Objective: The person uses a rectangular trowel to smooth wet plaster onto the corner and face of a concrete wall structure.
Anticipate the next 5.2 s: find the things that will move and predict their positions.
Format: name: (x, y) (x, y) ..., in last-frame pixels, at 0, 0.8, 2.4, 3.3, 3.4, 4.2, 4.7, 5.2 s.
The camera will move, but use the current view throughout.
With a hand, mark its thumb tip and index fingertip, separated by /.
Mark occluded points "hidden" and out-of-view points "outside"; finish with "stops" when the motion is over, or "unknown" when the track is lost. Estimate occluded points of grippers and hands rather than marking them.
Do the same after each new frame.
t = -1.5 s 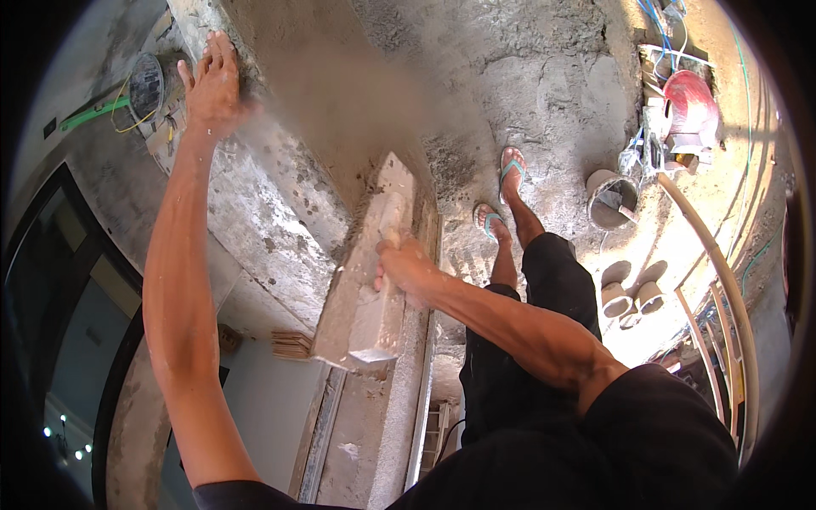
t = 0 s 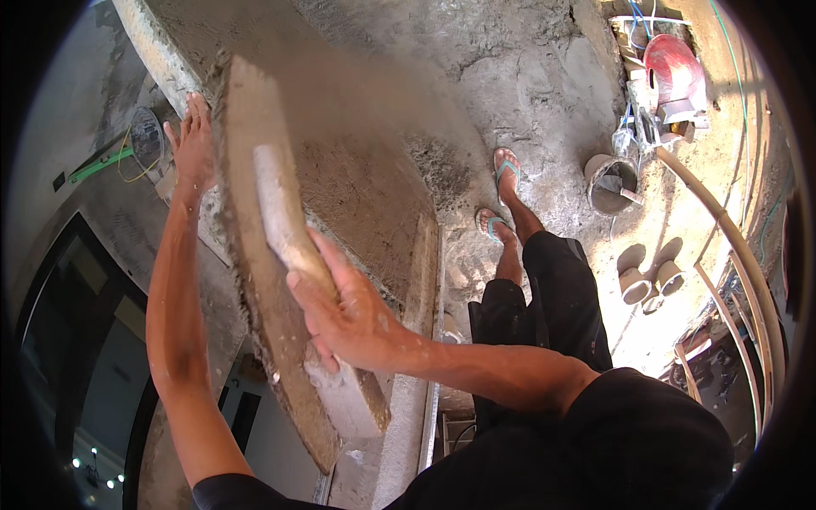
rectangular wooden plastering trowel: (296, 268) (406, 226) (407, 255) (431, 289) (428, 241) (427, 241) (378, 206) (377, 222)
left hand: (217, 141)/(199, 95) (239, 147)/(209, 82) unknown
right hand: (304, 275)/(314, 236) (412, 214)/(412, 222) (413, 253)/(418, 246) (437, 273)/(428, 275) (432, 222)/(424, 224) (434, 224)/(429, 233) (383, 186)/(386, 191) (391, 246)/(394, 217)

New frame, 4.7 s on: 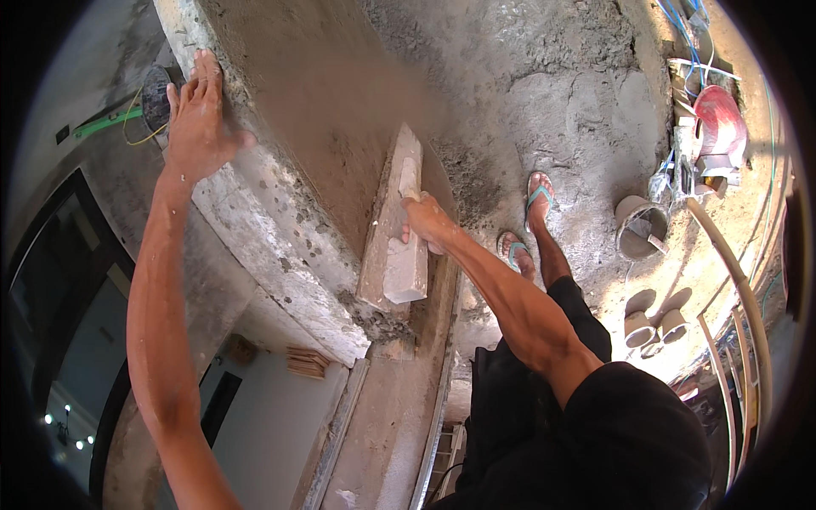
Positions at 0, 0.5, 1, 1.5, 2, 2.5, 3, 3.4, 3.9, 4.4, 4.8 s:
rectangular wooden plastering trowel: (395, 221) (402, 255) (377, 189) (228, 194) (400, 136) (290, 100) hidden (343, 72) (141, 7) outside outside
left hand: (246, 132)/(212, 48) (240, 139)/(203, 55) (262, 141)/(215, 56) (268, 98)/(244, 45) (260, 143)/(213, 58) (273, 142)/(235, 57) unknown
right hand: (404, 199)/(406, 204) (418, 290)/(421, 248) (388, 162)/(388, 172) (217, 178)/(244, 149) (408, 112)/(405, 117) (284, 60)/(291, 68) unknown

